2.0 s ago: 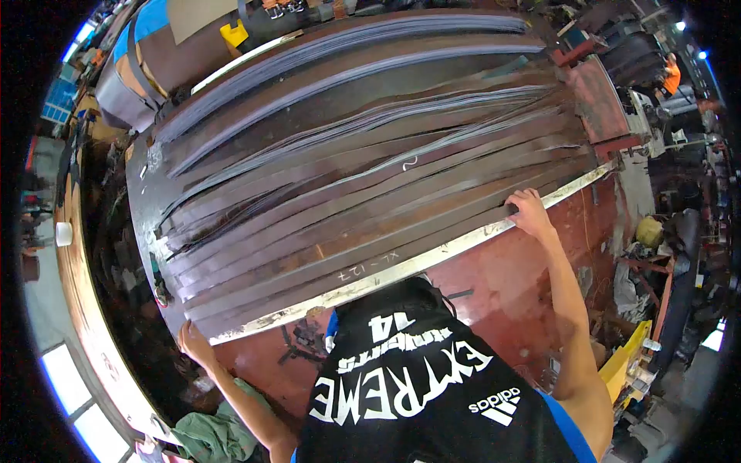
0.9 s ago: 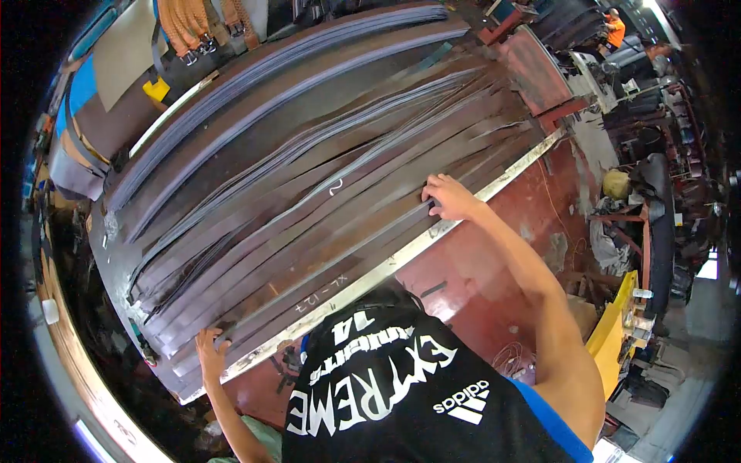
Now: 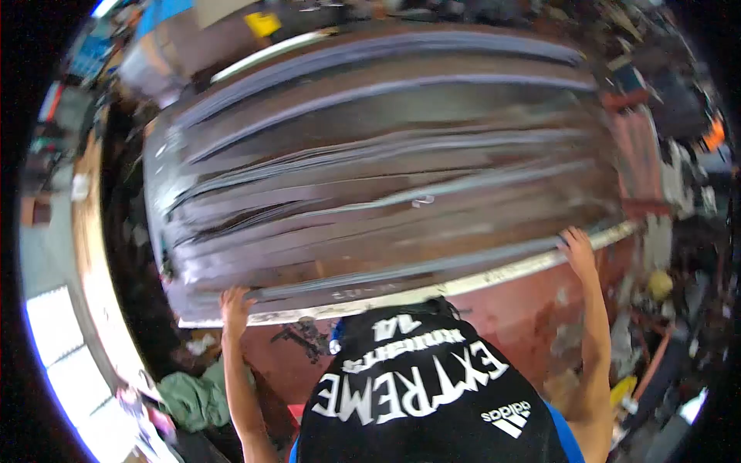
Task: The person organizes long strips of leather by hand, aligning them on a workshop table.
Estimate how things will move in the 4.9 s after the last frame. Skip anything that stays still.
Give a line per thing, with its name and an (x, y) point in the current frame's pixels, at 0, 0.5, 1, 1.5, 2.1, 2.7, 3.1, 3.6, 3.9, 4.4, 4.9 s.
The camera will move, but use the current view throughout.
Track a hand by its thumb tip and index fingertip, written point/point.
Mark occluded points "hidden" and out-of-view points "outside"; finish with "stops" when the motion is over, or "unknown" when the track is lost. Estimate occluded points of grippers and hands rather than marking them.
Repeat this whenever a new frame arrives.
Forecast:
thick stack of brown leather strips: (388, 272) (357, 275) (371, 272) stops
thin bunch of brown leather strips: (376, 135) (376, 135) (376, 135) (376, 135) (317, 151) (309, 146) (307, 137) (299, 132) (302, 131) (311, 139) (329, 135)
left hand: (253, 301)/(246, 291) (234, 304)/(228, 294) (233, 303)/(228, 293) (226, 294)/(219, 281) (274, 154)/(278, 151) (277, 141)/(280, 141) (281, 139)/(284, 137) (286, 152)/(286, 129) (283, 147)/(285, 128) (213, 158)/(215, 147) (172, 158)/(173, 151)
right hand: (559, 246)/(563, 233) (561, 244)/(565, 236) (562, 245)/(565, 235) (561, 234)/(565, 224) (302, 148)/(307, 140) (292, 144)/(302, 141) (291, 158)/(298, 132) (295, 142)/(298, 124) (297, 137)/(297, 119) (305, 148)/(310, 130) (343, 141)/(345, 127)

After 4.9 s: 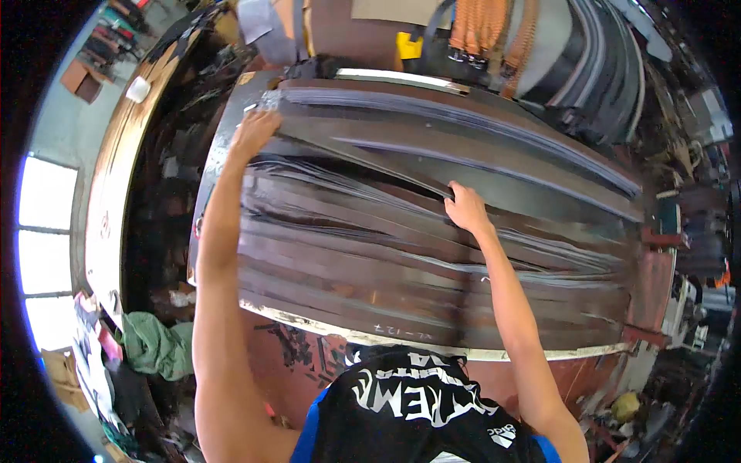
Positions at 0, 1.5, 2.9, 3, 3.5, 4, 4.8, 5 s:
thin bunch of brown leather strips: (438, 189) (409, 240) (440, 284) (440, 284) hidden hidden hidden hidden
brown leather strip with dark blue underside: hidden (436, 177) (436, 177) (436, 177) (436, 176) (431, 195) (413, 279) (424, 285)
left hand: (272, 126)/(276, 119) (134, 205)/(133, 186) (289, 170)/(293, 160) (404, 173)/(410, 164) (449, 185)/(454, 178) (194, 170)/(201, 141) (214, 230)/(215, 217) (277, 192)/(280, 178)
right hand: (447, 200)/(451, 187) (660, 259)/(663, 243) (583, 235)/(587, 228) (544, 210)/(550, 202) (558, 210)/(559, 201) (629, 263)/(628, 253) (623, 304)/(627, 286) (571, 246)/(574, 234)

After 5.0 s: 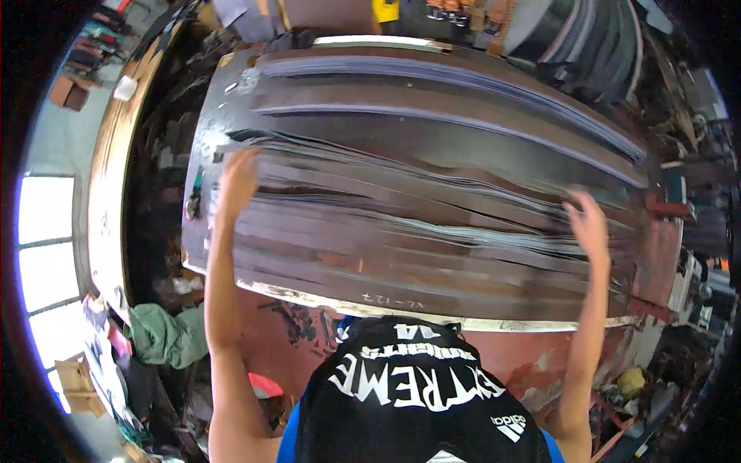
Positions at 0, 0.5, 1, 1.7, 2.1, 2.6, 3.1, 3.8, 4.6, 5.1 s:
bundle of brown leather strips: (423, 175) (445, 174) (420, 166) (441, 161) (414, 146) (427, 201) (419, 270) (409, 257) (409, 251) (409, 251)
brown leather strip with white mark: hidden hidden hidden hidden hidden hidden hidden hidden (414, 163) (447, 172)
left hand: (254, 164)/(256, 150) (459, 184)/(467, 165) (473, 193)/(478, 169) (435, 163)/(442, 154) (259, 129)/(267, 112) (159, 200)/(161, 174) (210, 234)/(212, 226) (210, 226)/(209, 218) (214, 194)/(212, 191) (402, 159)/(398, 151)
right hand: (569, 207)/(573, 193) (491, 197)/(489, 172) (491, 198)/(491, 177) (537, 183)/(536, 165) (575, 196)/(578, 178) (653, 259)/(656, 240) (630, 298)/(632, 285) (639, 290)/(641, 278) (627, 244)/(629, 235) (503, 191)/(505, 189)

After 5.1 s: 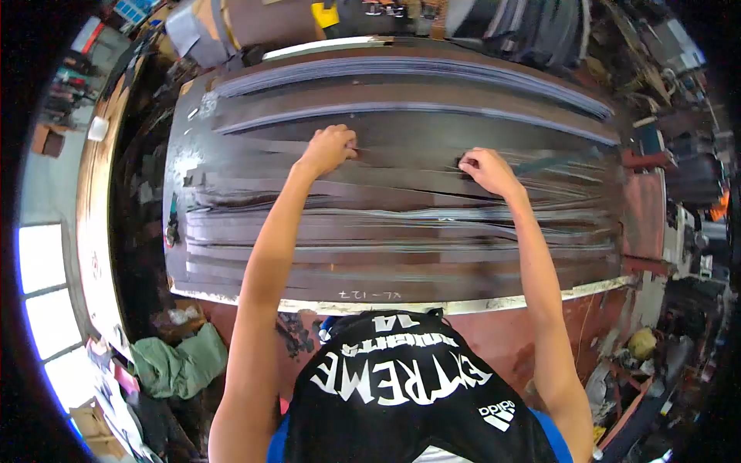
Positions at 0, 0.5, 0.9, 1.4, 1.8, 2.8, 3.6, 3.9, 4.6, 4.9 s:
thick stack of brown leather strips: (382, 278) (382, 278) (382, 278) (382, 278) (382, 278) (370, 272) (369, 271) (373, 268) (389, 278) (398, 279)
brown leather strip with white mark: (405, 160) (421, 138) (390, 118) (395, 255) (388, 258) (351, 257) hidden hidden hidden hidden
left hand: (354, 153)/(350, 146) (320, 95)/(318, 95) (152, 134)/(152, 146) (188, 228)/(186, 234) (205, 235)/(203, 234) (310, 274)/(306, 267) (313, 288)/(307, 268) (311, 288)/(307, 268) (264, 290)/(263, 276) (239, 288)/(238, 278)
right hand: (460, 166)/(463, 165) (456, 161)/(461, 159) (581, 151)/(585, 159) (603, 227)/(609, 239) (588, 233)/(594, 238) (464, 278)/(464, 267) (460, 293)/(462, 274) (460, 294)/(460, 274) (474, 295)/(475, 281) (530, 292)/(532, 281)

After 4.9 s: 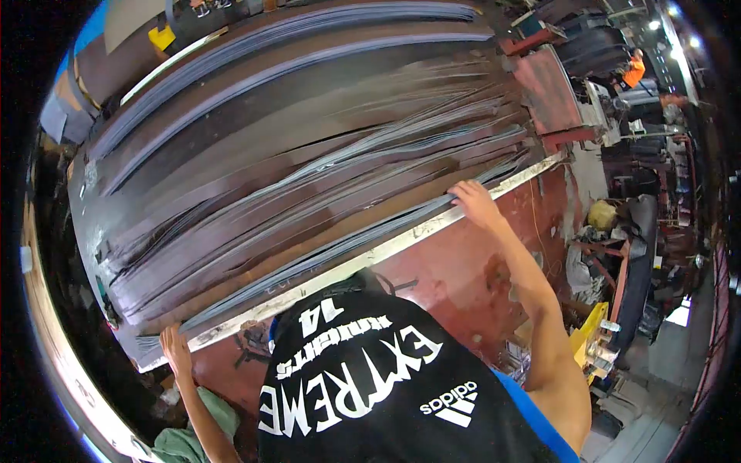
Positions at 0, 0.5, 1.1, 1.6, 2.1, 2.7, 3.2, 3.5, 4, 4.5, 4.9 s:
thick stack of brown leather strips: (318, 251) (329, 247) (318, 249) (310, 247) (309, 251) (313, 248) (317, 247) (316, 247) (310, 246) (301, 249) (291, 260)
left hand: (183, 335)/(177, 325) (182, 335)/(175, 326) (177, 332)/(172, 322) (179, 330)/(172, 323) (175, 334)/(167, 325) (173, 332)/(164, 325) (173, 332)/(165, 323) (175, 333)/(167, 324) (176, 333)/(167, 324) (176, 335)/(167, 326) (167, 338)/(159, 331)
right hand: (454, 204)/(451, 192) (491, 187)/(490, 177) (490, 175)/(492, 165) (465, 188)/(464, 172) (484, 183)/(484, 175) (508, 171)/(509, 160) (510, 166)/(511, 149) (499, 176)/(498, 157) (435, 203)/(432, 183) (414, 218)/(409, 200) (477, 189)/(477, 179)

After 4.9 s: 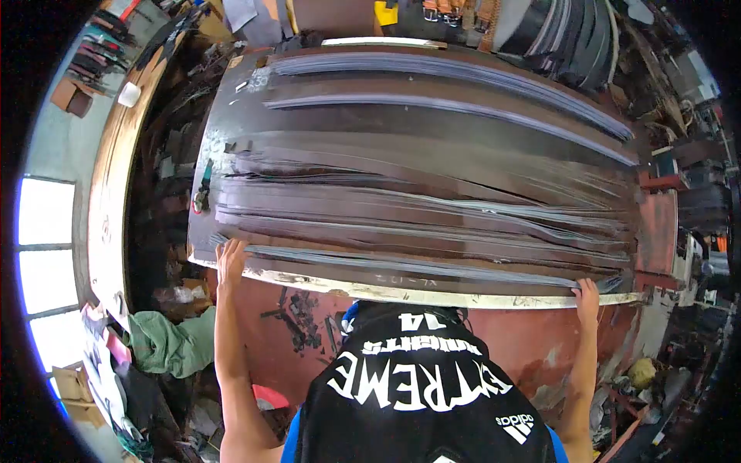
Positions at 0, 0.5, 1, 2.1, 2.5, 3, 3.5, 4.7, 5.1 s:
thick stack of brown leather strips: (405, 265) (425, 258) (455, 165) (454, 117) (438, 113) (417, 112) (411, 110) (406, 105) (436, 109)
left hand: (248, 254)/(245, 243) (238, 256)/(238, 247) (243, 152)/(243, 144) (291, 125)/(288, 116) (299, 119)/(302, 109) (310, 118)/(315, 106) (312, 118)/(316, 106) (346, 124)/(338, 121) (367, 123)/(363, 116)
right hand: (574, 290)/(578, 282) (605, 289)/(607, 283) (668, 218)/(669, 208) (604, 163)/(607, 157) (574, 151)/(576, 138) (553, 142)/(558, 135) (555, 140)/(561, 134) (488, 131)/(488, 124) (525, 139)/(531, 135)

